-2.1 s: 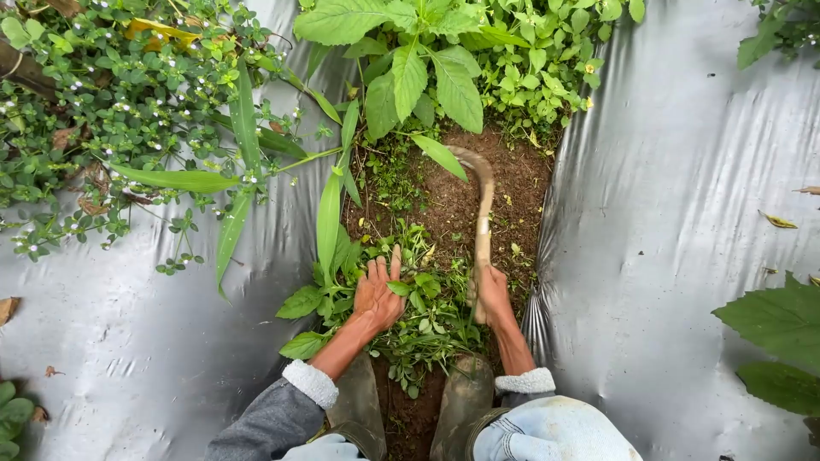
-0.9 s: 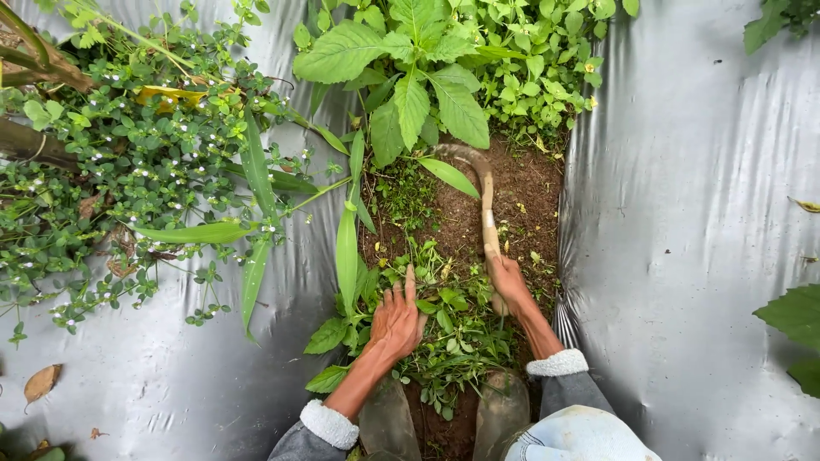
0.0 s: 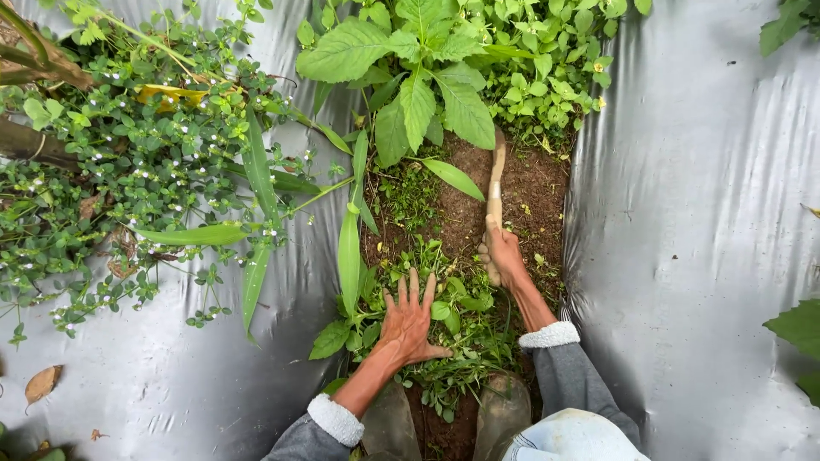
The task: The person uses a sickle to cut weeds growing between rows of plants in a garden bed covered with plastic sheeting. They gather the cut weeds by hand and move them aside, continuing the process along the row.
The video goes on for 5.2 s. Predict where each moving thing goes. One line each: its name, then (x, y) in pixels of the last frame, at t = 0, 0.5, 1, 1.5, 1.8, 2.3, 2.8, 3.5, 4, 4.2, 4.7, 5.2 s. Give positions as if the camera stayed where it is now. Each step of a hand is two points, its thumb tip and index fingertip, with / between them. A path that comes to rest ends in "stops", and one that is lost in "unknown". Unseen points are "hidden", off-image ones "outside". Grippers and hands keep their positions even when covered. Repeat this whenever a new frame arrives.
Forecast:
sickle with wooden handle: (495, 192) (473, 208) (477, 246) (516, 248) (513, 239) (507, 225) (476, 236) (497, 232) (480, 236) (479, 234) (490, 229) (461, 263)
right hand: (495, 223)/(484, 241) (485, 239)/(476, 253) (494, 291)/(483, 293) (515, 282)/(504, 302) (512, 272)/(499, 290) (507, 256)/(494, 273) (493, 269)/(485, 281) (501, 266)/(490, 281) (492, 275)/(486, 277) (491, 272)/(485, 274) (492, 262)/(483, 279) (479, 292)/(477, 312)

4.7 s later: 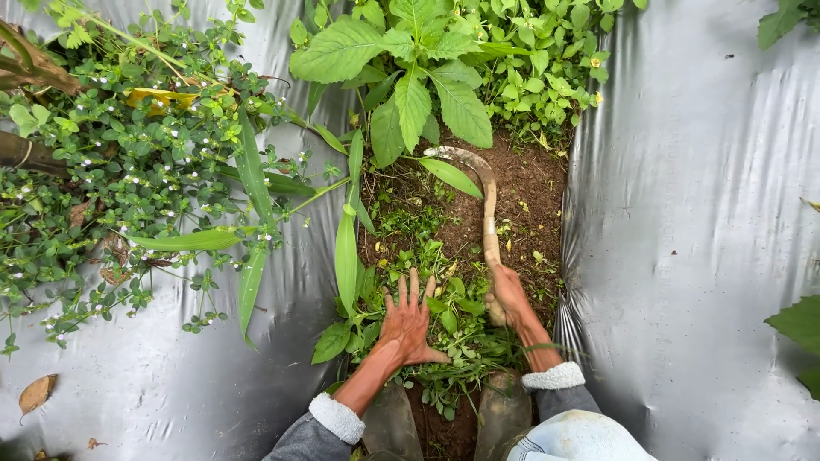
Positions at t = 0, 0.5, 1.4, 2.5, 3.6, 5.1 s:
sickle with wooden handle: (489, 225) (461, 260) (474, 273) (482, 234) (496, 238) (483, 207)
left hand: (451, 361)/(433, 276) (457, 361)/(430, 277) (393, 253)/(404, 211) (400, 294)/(408, 285) stops
right hand: (492, 258)/(483, 276) (479, 289)/(477, 309) (487, 305)/(485, 327) (490, 273)/(482, 280) (501, 270)/(492, 292) (484, 234)/(478, 255)

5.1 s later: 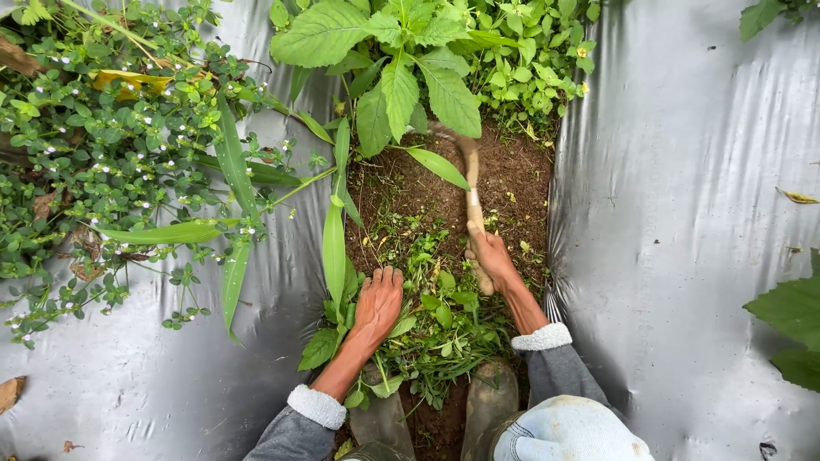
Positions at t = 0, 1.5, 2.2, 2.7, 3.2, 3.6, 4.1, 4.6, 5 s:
sickle with wooden handle: (473, 199) (474, 211) (457, 190) (489, 222) (475, 240) (478, 214) (456, 214) (455, 213) (443, 233)
long-leaved grass stalk: (309, 182) (309, 182) (309, 182) (309, 182) (309, 182) (309, 182) (297, 240) (319, 236) (318, 240)
left hand: (392, 289)/(395, 276) (394, 288)/(396, 275) (392, 288)/(396, 275) (391, 286)/(395, 275) (386, 289)/(397, 267) (382, 223)/(394, 199) (339, 181)/(332, 178) (362, 217)/(361, 225) (358, 221)/(359, 228)
right hand: (473, 226)/(468, 247) (477, 244)/(473, 262) (457, 215)/(459, 237) (488, 249)/(480, 268) (481, 272)/(481, 291) (470, 249)/(470, 262) (459, 241)/(446, 258) (452, 239)/(439, 257) (443, 250)/(434, 269)

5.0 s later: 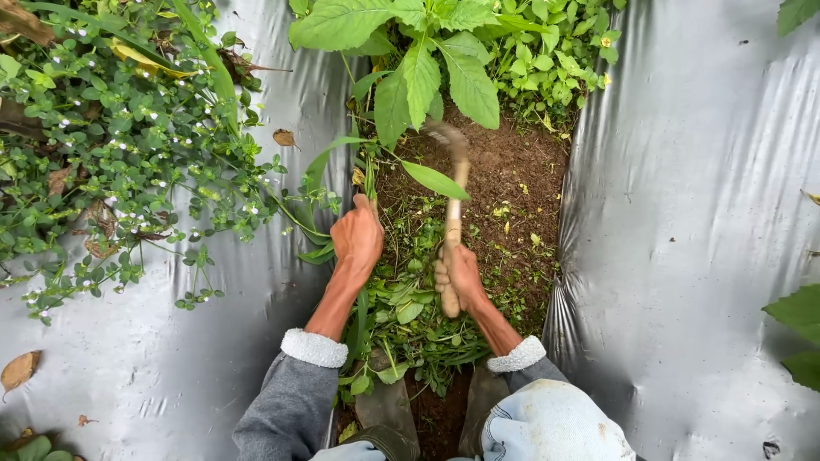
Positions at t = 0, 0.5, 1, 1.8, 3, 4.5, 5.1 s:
sickle with wooden handle: (454, 220) (445, 220) (438, 214) (438, 226) (465, 269) (479, 247) (507, 227)
pile of cut green weeds: (410, 316) (410, 316) (410, 316) (410, 316) (410, 316) (410, 316) (422, 298)
long-leaved grass stalk: (329, 224) (332, 225) (333, 229) (342, 241) (359, 289) (357, 263) (355, 267)
left hand: (370, 206)/(370, 213) (369, 209)/(372, 215) (370, 211)/(374, 217) (382, 227)/(384, 235) (401, 281)/(396, 310) (391, 178)/(391, 148) (423, 269)/(425, 258)
right hand: (453, 238)/(444, 256) (446, 247)/(436, 264) (442, 244)/(433, 259) (446, 260)/(436, 274) (477, 293)/(482, 318) (487, 273)/(487, 292) (509, 252)/(502, 275)

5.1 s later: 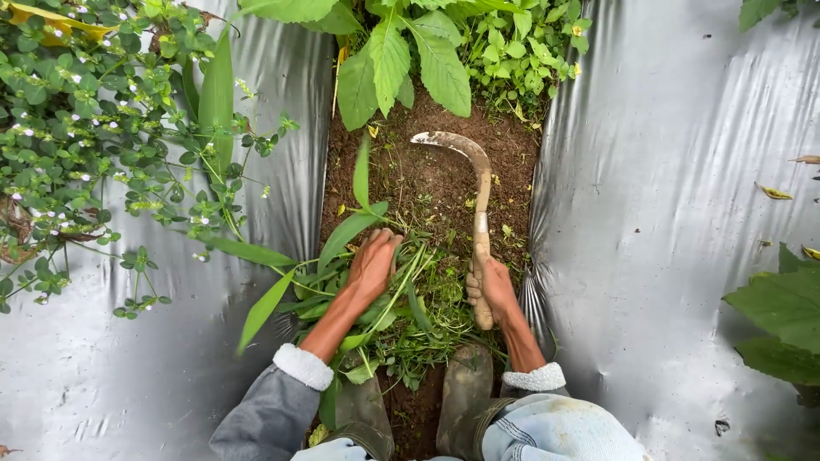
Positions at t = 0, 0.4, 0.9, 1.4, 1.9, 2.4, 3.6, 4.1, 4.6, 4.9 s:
sickle with wooden handle: (480, 222) (475, 217) (454, 264) (490, 263) (463, 282) (495, 300) (536, 335) (506, 313) (466, 339) (468, 347)
pile of cut green weeds: (395, 307) (391, 312) (392, 311) (397, 308) (390, 312) (392, 296) (386, 322) (367, 356) (358, 310) (387, 317)
long-leaved grass stalk: (323, 262) (326, 268) (324, 248) (346, 255) (312, 309) (316, 280) (326, 262) (322, 279) (327, 240) (391, 228)
left hand: (395, 264)/(397, 252) (444, 347)/(415, 267) (409, 233)/(402, 197) (411, 254)/(417, 249) (415, 300)/(435, 275) (404, 284)/(439, 251) (470, 339)/(477, 332) (420, 425)/(424, 375) (374, 320)/(396, 313) (353, 328)/(379, 291)
right hand: (482, 247)/(475, 270) (476, 242)/(467, 263) (463, 290)/(466, 314) (492, 281)/(484, 303) (471, 308)/(480, 327) (499, 331)/(501, 353) (520, 361)/(512, 377) (501, 339)/(490, 347) (466, 371)/(467, 372) (463, 380)/(461, 378)

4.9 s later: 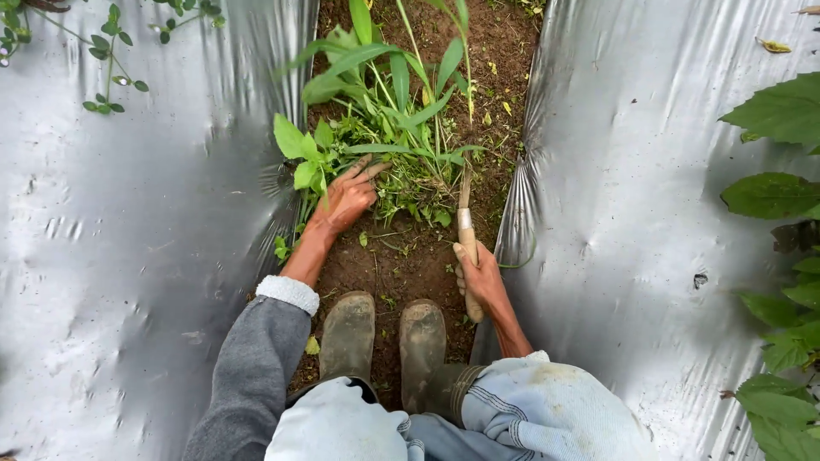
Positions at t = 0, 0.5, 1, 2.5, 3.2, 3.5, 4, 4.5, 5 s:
sickle with wooden handle: (464, 219) (485, 219) (494, 203) (505, 201) (460, 192) (445, 229) (480, 160) (456, 204) (472, 208)
pile of cut green weeds: (387, 147) (386, 161) (390, 165) (394, 161) (386, 149) (379, 155) (382, 167) (395, 172) (385, 172)
long-leaved grass stalk: (391, 79) (385, 82) (388, 77) (387, 80) (383, 70) (364, 99) (346, 112) (372, 114) (361, 124)
left hand: (348, 187)/(375, 158) (376, 252)/(380, 246) (322, 239)/(327, 229) (376, 185)/(354, 178) (426, 208)/(350, 185) (441, 166)/(360, 143) (397, 173)/(363, 154) (409, 181)/(378, 145) (405, 180)/(370, 152)
right hand: (459, 248)/(455, 253) (472, 246)/(480, 247) (476, 229)/(484, 234) (482, 225)/(485, 236) (459, 213)/(455, 227) (434, 247)/(441, 265) (473, 182)/(466, 199) (459, 225)/(452, 242) (472, 223)/(461, 236)

